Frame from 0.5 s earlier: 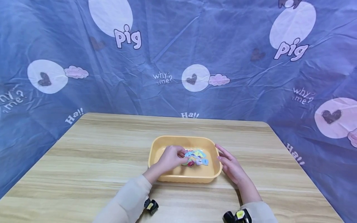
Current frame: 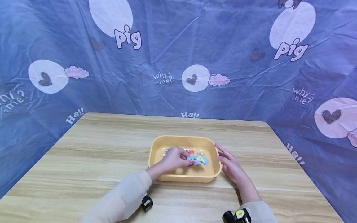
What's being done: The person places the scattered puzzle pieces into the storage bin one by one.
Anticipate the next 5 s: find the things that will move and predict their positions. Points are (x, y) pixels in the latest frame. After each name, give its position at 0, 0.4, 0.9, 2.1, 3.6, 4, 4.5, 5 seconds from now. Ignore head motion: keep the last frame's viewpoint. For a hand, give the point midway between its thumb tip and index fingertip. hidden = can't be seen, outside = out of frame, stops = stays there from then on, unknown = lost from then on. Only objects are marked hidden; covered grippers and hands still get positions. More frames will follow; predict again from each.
blue and yellow puzzle piece: (199, 160) (199, 161) (201, 164) (202, 172) (200, 174) stops
left hand: (193, 163) (195, 165) (197, 168) (199, 174) (191, 154) (179, 145) (168, 141) (160, 139)

